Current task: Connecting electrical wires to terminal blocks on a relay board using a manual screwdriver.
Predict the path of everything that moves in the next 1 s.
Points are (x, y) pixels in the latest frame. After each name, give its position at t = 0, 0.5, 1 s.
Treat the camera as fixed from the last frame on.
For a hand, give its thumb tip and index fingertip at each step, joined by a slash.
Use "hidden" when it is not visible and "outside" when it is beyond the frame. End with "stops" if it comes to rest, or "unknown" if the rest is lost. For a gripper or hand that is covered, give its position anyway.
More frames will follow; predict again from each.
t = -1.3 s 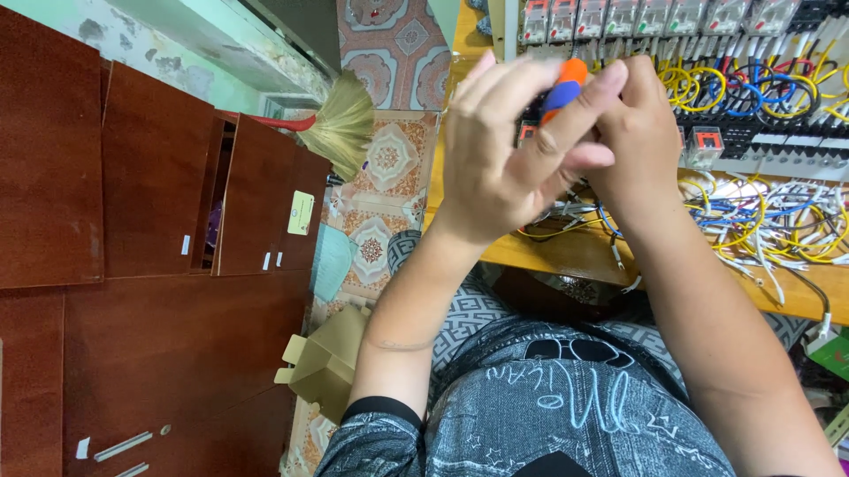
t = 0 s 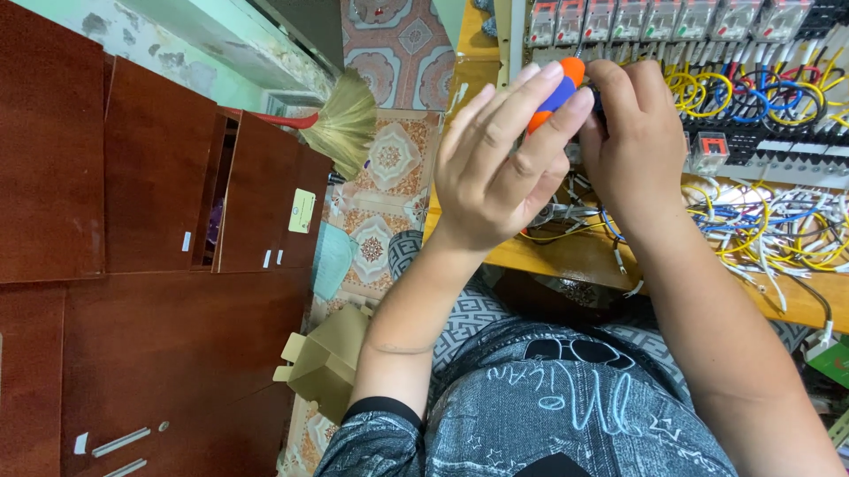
orange and blue screwdriver: (558, 95) (570, 84) (520, 150)
left hand: (556, 140)/(575, 104) (558, 140)/(577, 113) (524, 199)/(504, 178)
right hand: (585, 101)/(589, 70) (583, 98)/(585, 71) (598, 97)/(601, 84)

